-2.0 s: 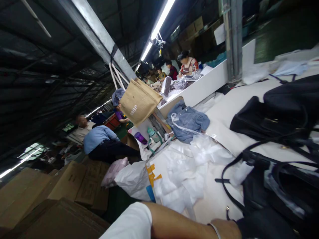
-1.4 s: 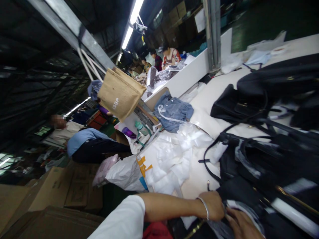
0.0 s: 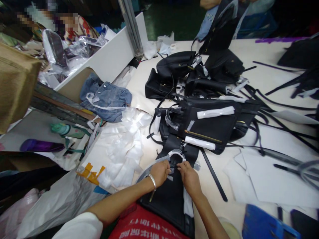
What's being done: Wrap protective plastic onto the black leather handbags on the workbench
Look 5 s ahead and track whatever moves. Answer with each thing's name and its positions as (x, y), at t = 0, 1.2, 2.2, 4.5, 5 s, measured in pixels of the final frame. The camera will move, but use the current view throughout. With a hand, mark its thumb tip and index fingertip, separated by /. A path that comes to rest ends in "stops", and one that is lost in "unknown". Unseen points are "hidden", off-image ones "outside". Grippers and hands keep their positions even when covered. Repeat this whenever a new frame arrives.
black leather backpack: (170, 189) (170, 190) (166, 188) outside outside
left hand: (170, 171)/(169, 169) (176, 165)/(176, 163) unknown

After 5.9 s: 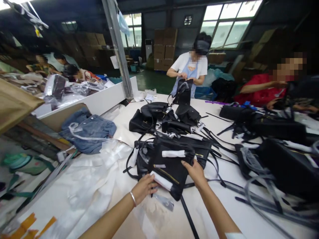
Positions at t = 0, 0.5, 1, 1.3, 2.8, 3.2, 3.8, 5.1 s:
black leather backpack: (168, 167) (135, 227) outside (125, 238) (132, 192) hidden hidden (79, 215)
left hand: (154, 174)/(156, 176) (127, 202)/(129, 198) (119, 224)/(123, 215) (120, 223)/(123, 213) (125, 221)/(125, 214) (85, 218)/(91, 236) outside (82, 232)/outside

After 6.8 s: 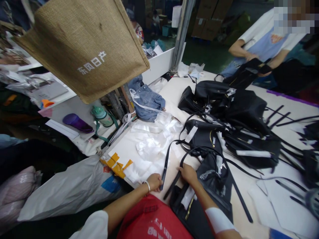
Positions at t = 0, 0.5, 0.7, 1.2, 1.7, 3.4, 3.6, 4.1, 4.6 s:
black leather backpack: (205, 193) (207, 189) (208, 206) stops
clear plastic sleeve: hidden hidden hidden (141, 168) (147, 174) (173, 177) (163, 181) (154, 175) (157, 174)
left hand: (165, 184)/(161, 183) (135, 166)/(135, 164) (134, 164)/(133, 165) (142, 163)/(139, 165) (150, 167)/(146, 170) (171, 176)/(168, 179) (161, 178)/(158, 182) (151, 176)/(151, 177) (157, 174)/(155, 172)
right hand: (179, 168)/(180, 170) (177, 167)/(177, 167) (167, 173)/(168, 175) (157, 176)/(158, 179) (151, 177)/(149, 173) (233, 217)/(229, 222) (166, 186)/(168, 184) (159, 174)/(158, 181) (163, 172)/(161, 178)

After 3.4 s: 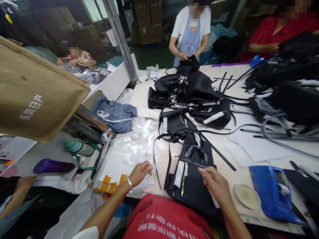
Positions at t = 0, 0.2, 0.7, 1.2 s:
clear plastic sleeve: (154, 167) (146, 176) (140, 175) (142, 173)
left hand: (151, 167)/(151, 172) (144, 173)/(144, 178) (137, 177)/(138, 177) (141, 172)/(141, 172)
right hand: (202, 172)/(203, 178) (148, 177)/(152, 175) (142, 171)/(145, 178) (147, 168)/(148, 174)

